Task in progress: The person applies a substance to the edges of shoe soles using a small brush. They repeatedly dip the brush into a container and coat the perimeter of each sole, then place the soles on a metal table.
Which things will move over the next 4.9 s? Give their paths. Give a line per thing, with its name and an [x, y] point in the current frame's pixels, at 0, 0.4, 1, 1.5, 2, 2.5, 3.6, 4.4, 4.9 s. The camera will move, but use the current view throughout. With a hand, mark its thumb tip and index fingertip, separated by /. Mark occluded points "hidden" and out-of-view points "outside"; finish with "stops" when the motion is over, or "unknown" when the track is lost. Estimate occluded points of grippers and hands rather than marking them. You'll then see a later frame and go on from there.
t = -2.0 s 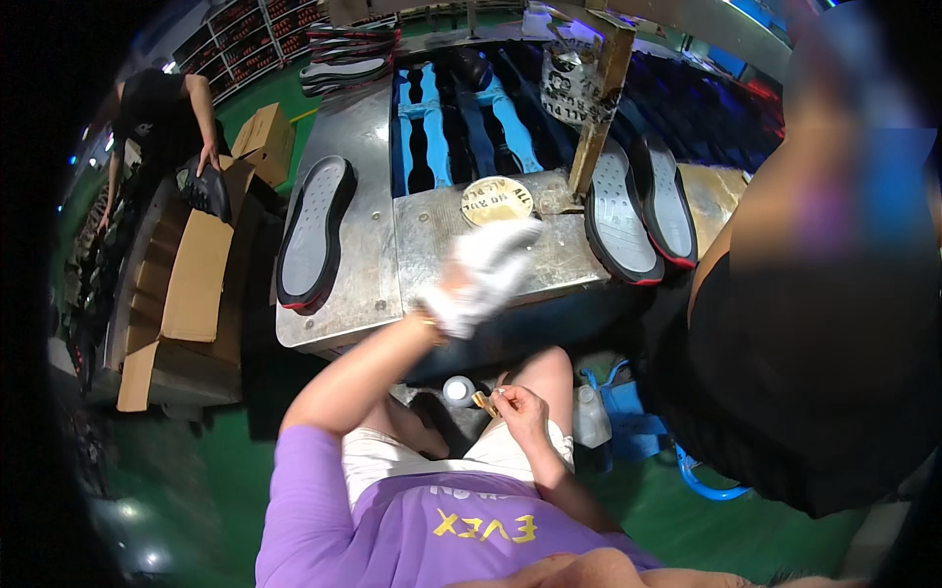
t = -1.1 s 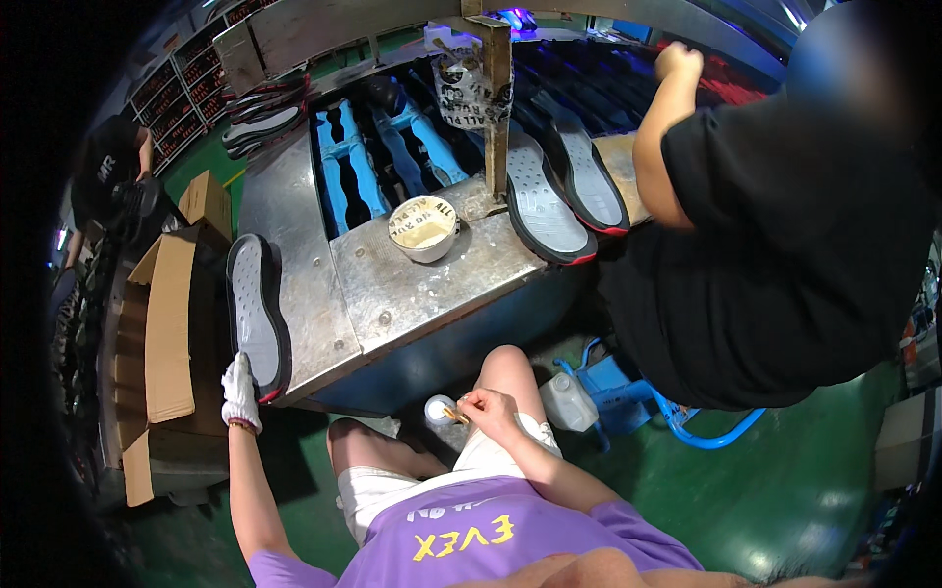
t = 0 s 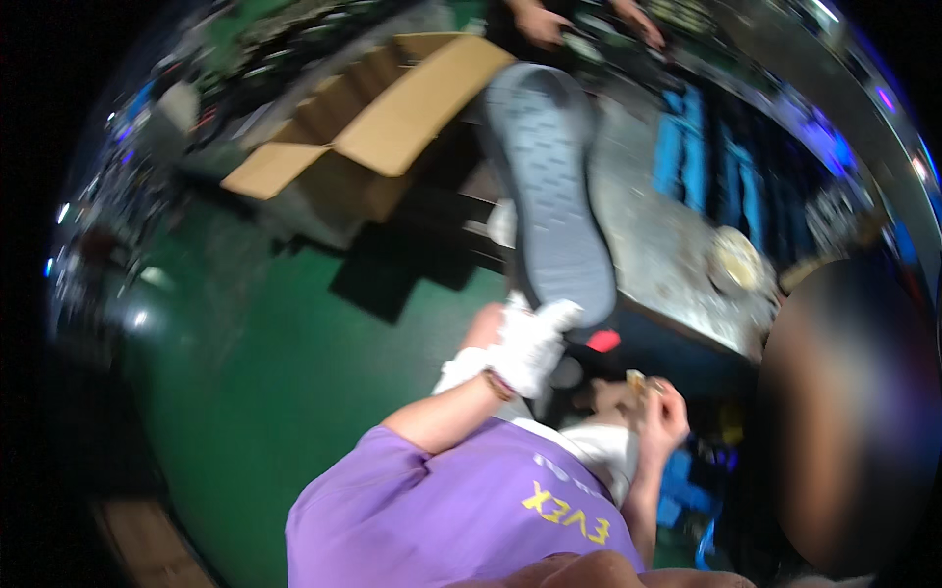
small brush: [639, 385] [641, 377] [623, 369] [636, 365] [620, 371] [610, 395] [625, 382] [618, 393] [639, 383]
grey and black shoe sole with red tab: [553, 198] [520, 198] [551, 215] [560, 228] [558, 234] [551, 232] [570, 237] [560, 237] [571, 239]
left hand: [573, 312]/[567, 294] [566, 315]/[545, 284] [574, 365]/[577, 346] [575, 355]/[572, 334] [575, 358]/[572, 335] [573, 345]/[559, 314] [575, 353]/[570, 329] [566, 355]/[560, 330] [574, 357]/[568, 322]
right hand: [652, 393]/[652, 400] [652, 386]/[659, 394] [619, 379]/[630, 382] [634, 375]/[643, 378] [615, 388]/[626, 389] [604, 412]/[619, 411] [616, 397]/[630, 395] [611, 405]/[628, 406] [632, 394]/[647, 397]

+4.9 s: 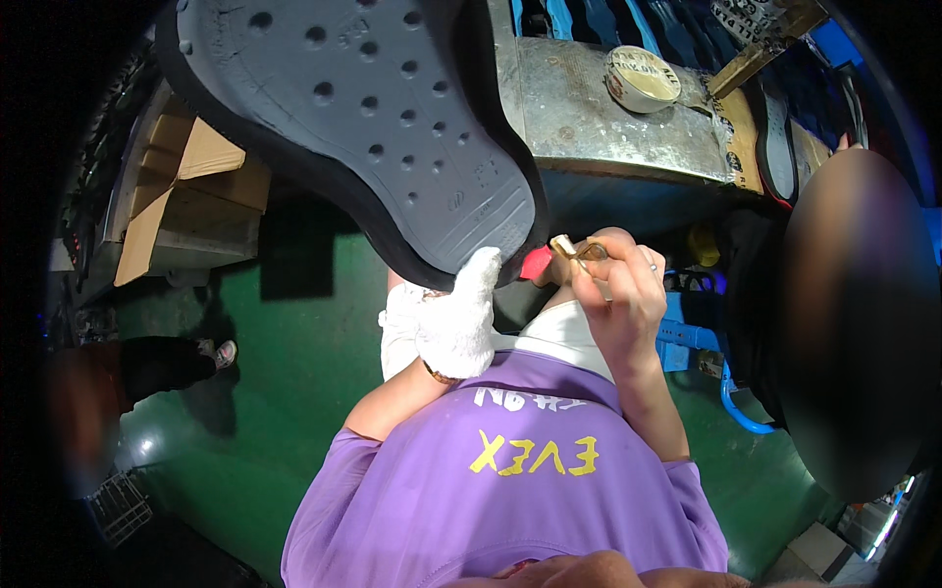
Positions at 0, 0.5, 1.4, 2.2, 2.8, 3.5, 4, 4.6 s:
small brush: [575, 253] [561, 265] [572, 268] [564, 279] [579, 271] [603, 301] [584, 294] [566, 287]
grey and black shoe sole with red tab: [395, 129] [397, 126] [393, 128] [413, 126] [396, 126] [584, 102] [751, 136] [745, 155]
left hand: [483, 256]/[458, 221] [484, 251]/[448, 218] [491, 261]/[478, 232] [495, 263]/[480, 232] [492, 263]/[474, 232] [561, 262]/[561, 235] [740, 175]/[734, 170] [515, 196]/[530, 201]
right hand: [575, 268]/[592, 266] [557, 285]/[577, 287] [569, 287]/[584, 289] [561, 300]/[573, 296] [576, 291]/[590, 290] [586, 292]/[594, 295] [570, 290]/[578, 284] [573, 280]/[578, 284]

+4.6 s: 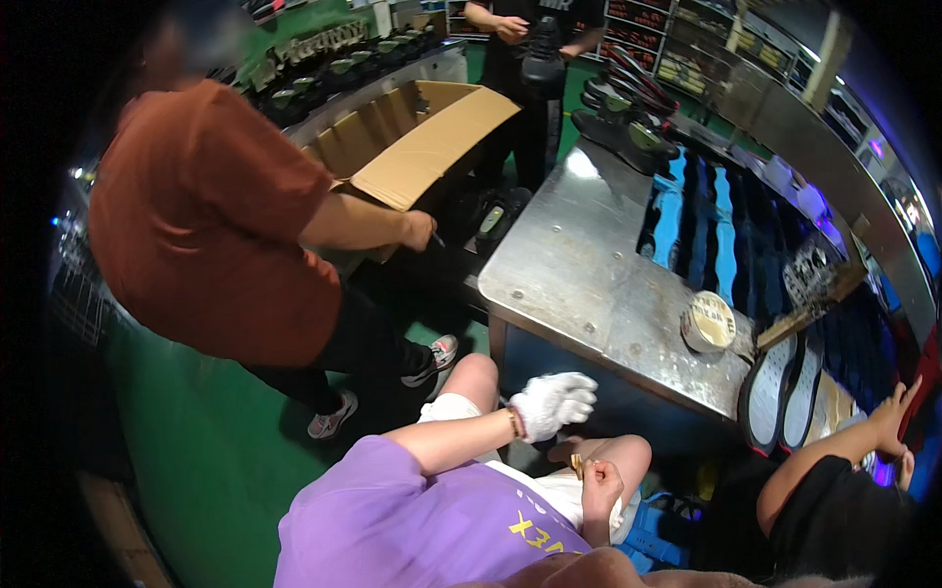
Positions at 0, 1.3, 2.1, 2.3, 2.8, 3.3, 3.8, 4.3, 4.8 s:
small brush: [578, 466] [578, 465] [572, 462] [574, 463] [574, 448] [568, 449] [583, 454] stops
left hand: [581, 378]/[589, 387] [543, 438]/[540, 440] [537, 433]/[531, 444] [539, 426]/[538, 439] [542, 421]/[540, 423] [543, 421]/[543, 418] [535, 431]/[532, 422] [541, 431]/[533, 429] [534, 431]/[529, 426]
right hand: [587, 463]/[590, 468] [587, 458]/[592, 463] [581, 455]/[587, 461] [583, 454]/[589, 458] [585, 446]/[589, 448] [579, 444]/[583, 448] [591, 451]/[597, 455] stops

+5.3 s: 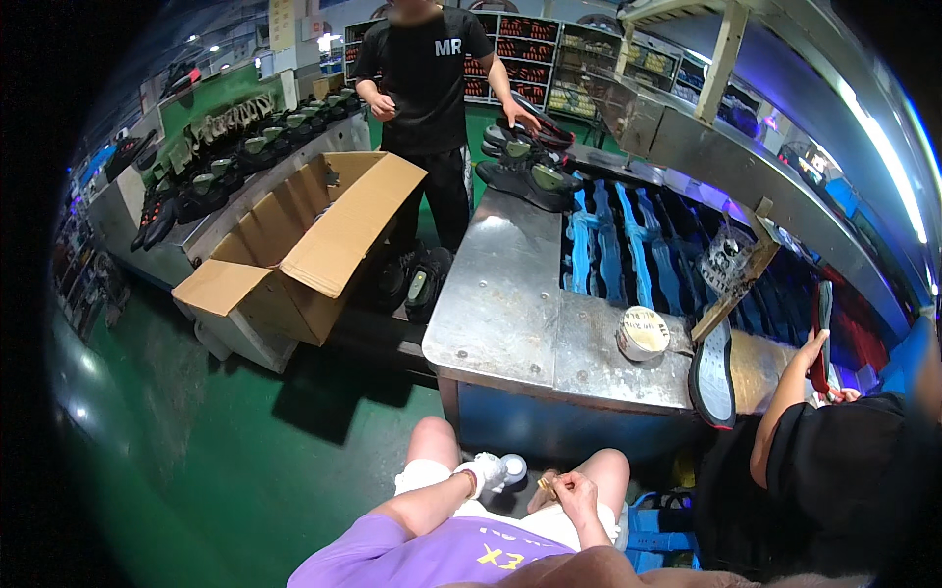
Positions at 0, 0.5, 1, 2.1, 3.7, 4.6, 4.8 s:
small brush: [548, 487] [555, 489] [543, 488] [539, 487] [652, 335] [652, 327] [654, 327]
right hand: [556, 480]/[561, 483] [563, 483]/[569, 487] [553, 480]/[557, 483] [546, 482]/[552, 484] [654, 334]/[660, 332] stops

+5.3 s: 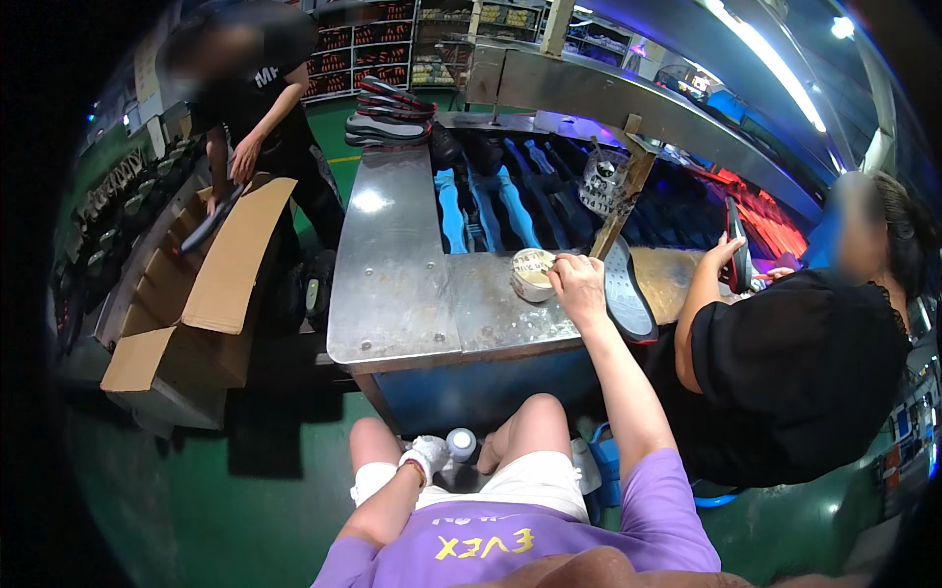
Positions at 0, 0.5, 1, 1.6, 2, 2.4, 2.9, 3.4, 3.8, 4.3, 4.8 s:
small brush: [548, 270] [545, 269] [548, 260] [553, 270] [555, 276] [510, 393] [498, 429] [495, 429] [491, 429] [507, 419] [472, 415]
grey and black shoe sole with red tab: hidden hidden hidden hidden hidden hidden [418, 254] [413, 259] [426, 340] [388, 309] [348, 325]
left hand: [448, 460]/[441, 457] [456, 464]/[448, 459] [453, 463]/[447, 458] [455, 458]/[447, 456] [451, 462]/[444, 459] [453, 460]/[447, 459] [465, 421]/[467, 414] [423, 322]/[416, 315] [403, 379]/[399, 364] [428, 394]/[406, 365] [428, 400]/[404, 388]
right hand: [548, 270]/[554, 266] [547, 268]/[553, 267] [550, 264]/[557, 263] [561, 264]/[565, 266] [565, 271]/[563, 278] [524, 386]/[524, 394] [509, 420]/[510, 425] [506, 418]/[506, 423] [502, 420]/[503, 425] [524, 413]/[523, 416] [483, 420]/[491, 418]

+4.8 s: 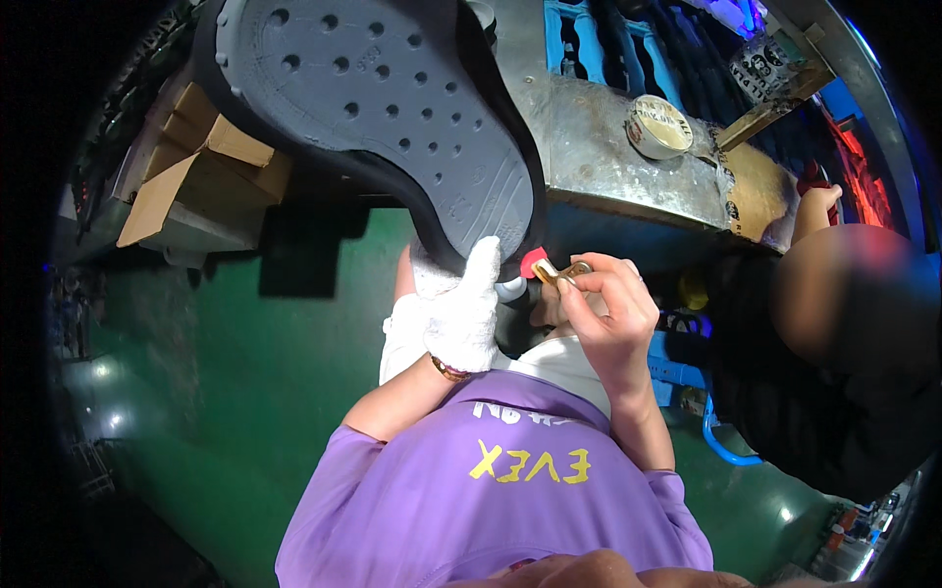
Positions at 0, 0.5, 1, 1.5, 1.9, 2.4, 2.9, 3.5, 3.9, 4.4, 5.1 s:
small brush: [553, 273] [547, 271] [560, 261] [572, 260] [554, 271] [547, 297] [581, 275] [554, 309] [586, 285] [557, 307] [579, 292]
grey and black shoe sole with red tab: [412, 125] [437, 125] [438, 129] [436, 131] [452, 133] [442, 134] [441, 134] [440, 133] [448, 135] [453, 136] [461, 136]
left hand: [501, 240]/[472, 216] [495, 257]/[486, 250] [491, 252]/[491, 256] [493, 251]/[460, 233] [497, 252]/[449, 225] [509, 252]/[472, 219] [496, 259]/[459, 221] [496, 263]/[462, 222] [506, 263]/[471, 219] [495, 269]/[463, 228] [510, 267]/[477, 220]
right hand: [565, 284]/[577, 285] [555, 284]/[561, 284] [571, 267]/[581, 272] [582, 271]/[593, 274] [561, 281]/[572, 281] [552, 311]/[569, 304] [587, 287]/[600, 288] [562, 320]/[576, 324] [583, 299]/[603, 298] [560, 319]/[575, 320] [580, 309]/[597, 307]

